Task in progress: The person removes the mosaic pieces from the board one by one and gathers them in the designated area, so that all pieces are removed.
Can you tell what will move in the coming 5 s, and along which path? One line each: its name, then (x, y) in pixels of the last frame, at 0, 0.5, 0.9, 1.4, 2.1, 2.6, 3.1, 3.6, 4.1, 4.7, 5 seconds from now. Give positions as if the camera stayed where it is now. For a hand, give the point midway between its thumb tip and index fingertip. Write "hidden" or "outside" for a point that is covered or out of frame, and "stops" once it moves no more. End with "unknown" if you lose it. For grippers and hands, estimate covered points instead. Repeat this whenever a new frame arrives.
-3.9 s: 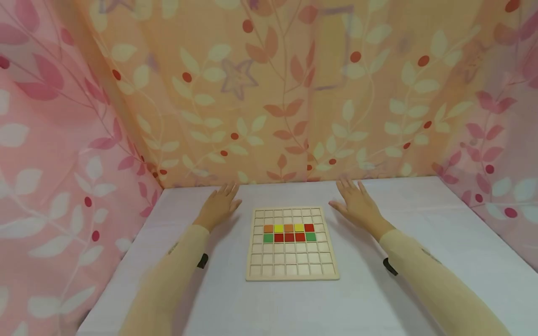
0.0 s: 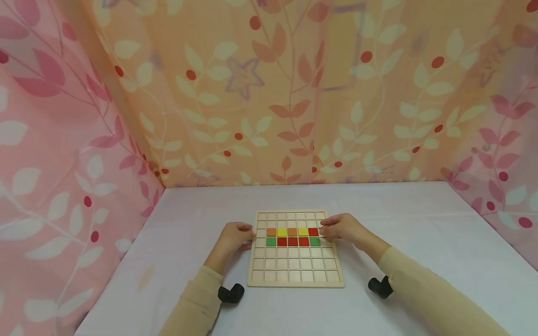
red square tile: (314, 231) (314, 231) (314, 231) (313, 231) (313, 231) (312, 231) (312, 231) (323, 228) (339, 225) (347, 226) (349, 228)
right hand: (320, 230) (317, 232) (316, 232) (315, 232) (315, 230) (315, 229) (313, 229) (325, 225) (341, 223) (350, 225) (351, 226)

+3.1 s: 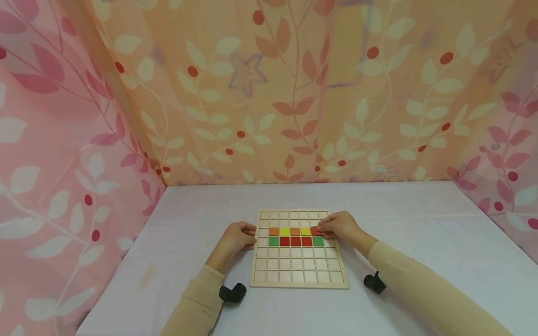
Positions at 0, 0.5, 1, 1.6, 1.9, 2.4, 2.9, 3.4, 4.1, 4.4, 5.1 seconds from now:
red square tile: (315, 231) (326, 228) (343, 225) (351, 226) stops
right hand: (316, 229) (329, 225) (345, 223) (354, 225) (355, 226) (356, 226) (356, 228) (356, 227) (345, 222) (335, 223) (317, 225)

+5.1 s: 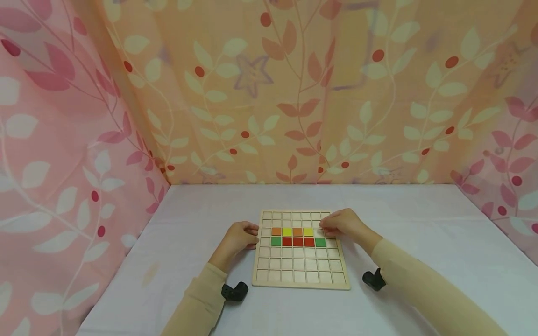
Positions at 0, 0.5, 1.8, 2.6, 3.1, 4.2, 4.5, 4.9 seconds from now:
yellow square tile: (308, 231) (308, 231) (308, 232) (308, 232) (308, 232) (315, 227) (324, 226) (332, 224)
right hand: (320, 225) (313, 226) (309, 230) (309, 229) (308, 230) (317, 224) (324, 223) (335, 222)

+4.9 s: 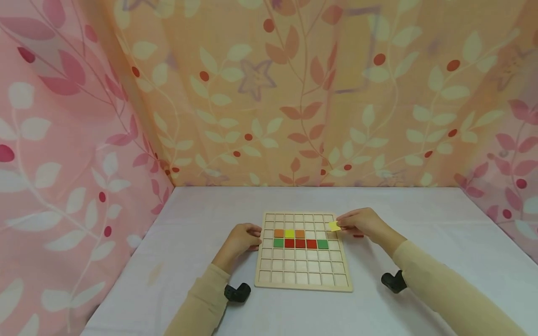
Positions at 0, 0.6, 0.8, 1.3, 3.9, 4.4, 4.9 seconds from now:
yellow square tile: (334, 226) (351, 224) (356, 225) (366, 228) (375, 232) stops
right hand: (337, 224) (352, 222) (358, 222) (368, 226) (380, 229) (359, 223) (336, 226)

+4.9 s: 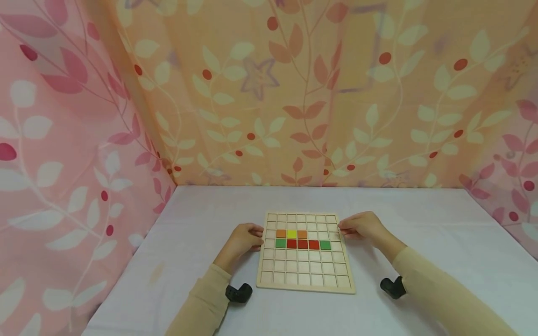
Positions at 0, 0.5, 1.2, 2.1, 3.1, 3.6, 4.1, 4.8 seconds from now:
orange square tile: (303, 234) (303, 234) (303, 234) (302, 234) (302, 234) (302, 233) (308, 232) (335, 228)
right hand: (339, 227) (319, 229) (306, 230) (303, 233) (303, 232) (302, 231) (309, 229) (337, 226)

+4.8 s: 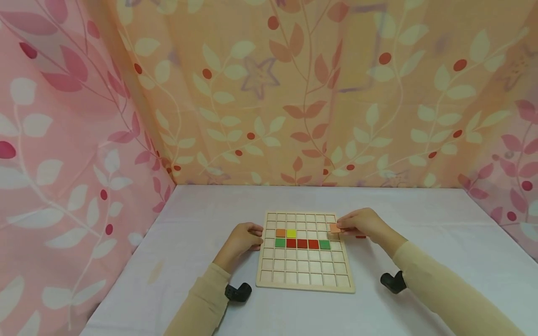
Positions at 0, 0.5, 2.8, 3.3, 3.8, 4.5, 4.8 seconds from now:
orange square tile: (335, 228) (356, 228) hidden hidden (394, 233) stops
right hand: (336, 225) (357, 226) unknown

